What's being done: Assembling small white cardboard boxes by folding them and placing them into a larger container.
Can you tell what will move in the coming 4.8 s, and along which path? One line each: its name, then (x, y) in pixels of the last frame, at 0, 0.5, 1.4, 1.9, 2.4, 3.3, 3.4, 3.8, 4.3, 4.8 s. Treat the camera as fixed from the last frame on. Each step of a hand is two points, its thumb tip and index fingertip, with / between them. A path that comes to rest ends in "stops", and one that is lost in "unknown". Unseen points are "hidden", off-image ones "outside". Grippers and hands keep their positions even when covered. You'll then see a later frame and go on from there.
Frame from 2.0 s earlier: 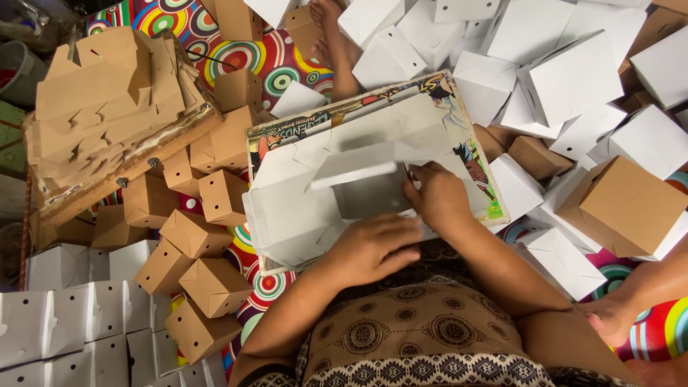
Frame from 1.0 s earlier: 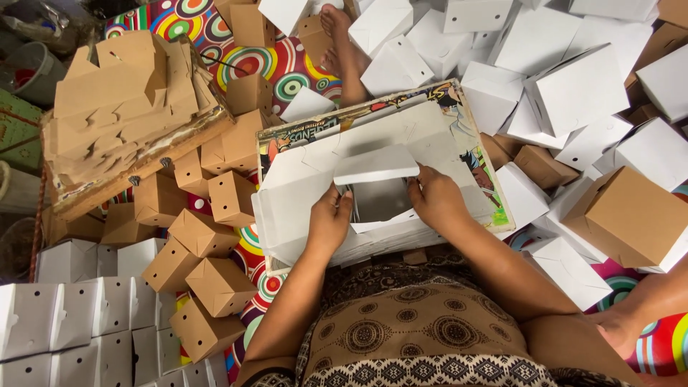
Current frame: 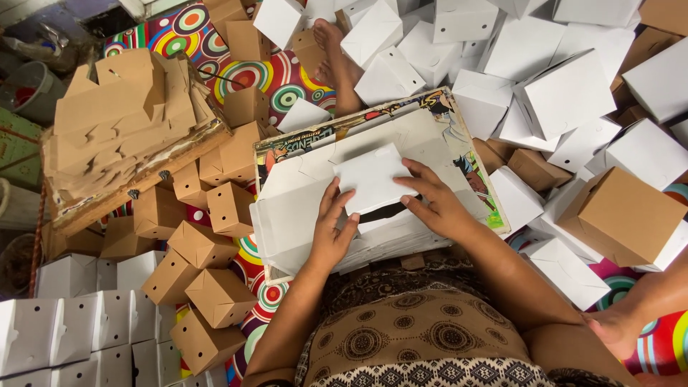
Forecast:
white cardboard box blank: (328, 185) (328, 185) (364, 188) (367, 190) (366, 187) (367, 176) (365, 177) (370, 176) (323, 164) (316, 177)
left hand: (357, 215)/(357, 192) (349, 212)/(335, 186) (367, 224)/(364, 207) (379, 240)/(381, 230) (342, 207)/(349, 214) (363, 196)/(367, 209) (369, 202)/(372, 212) (384, 214)/(384, 212) (310, 180)/(308, 178) (334, 194)/(321, 184)
right hand: (403, 199)/(392, 180) (397, 188)/(403, 178) (391, 232)/(382, 205) (411, 231)/(411, 223) (431, 220)/(426, 194) (420, 185)/(422, 195) (417, 193)/(419, 202) (396, 204)/(391, 206) (370, 223)/(374, 195) (376, 210)/(373, 197)

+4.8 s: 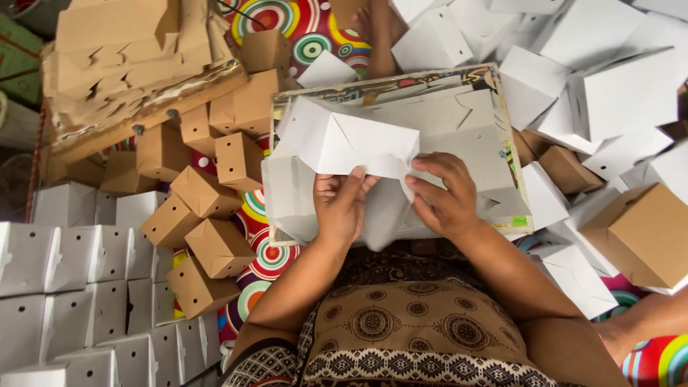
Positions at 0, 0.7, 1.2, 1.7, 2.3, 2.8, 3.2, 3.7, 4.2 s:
white cardboard box blank: (355, 151) (348, 152) (432, 170) (418, 157) (416, 153) (416, 158) (415, 156) (400, 153) (392, 113)
left hand: (360, 169)/(348, 156) (378, 186)/(359, 162) (415, 261)/(416, 229) (387, 228)/(403, 197) (365, 203)/(384, 192) (387, 185)/(397, 183) (406, 187)/(414, 186) (424, 187)/(429, 178) (382, 124)/(395, 119)
right hand: (405, 192)/(405, 177) (382, 171)/(376, 169) (432, 89)/(419, 83) (481, 102)/(476, 101) (426, 218)/(421, 198) (467, 169)/(466, 165) (445, 181)/(440, 181) (430, 201)/(428, 188) (444, 195)/(465, 181)

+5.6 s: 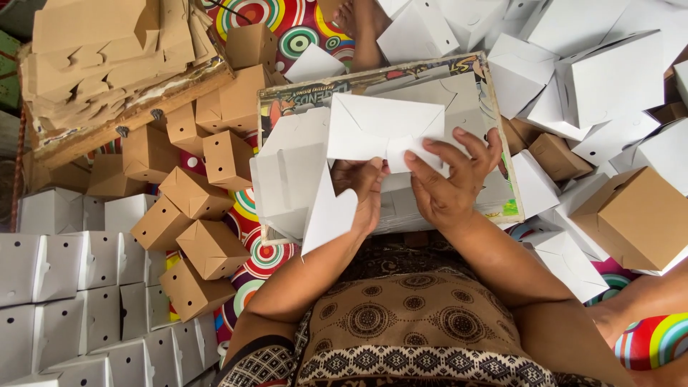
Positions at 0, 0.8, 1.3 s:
white cardboard box blank: (376, 140) (387, 135) (390, 141)
left hand: (381, 162)/(371, 161) (389, 158)/(380, 151) (358, 142)/(386, 128)

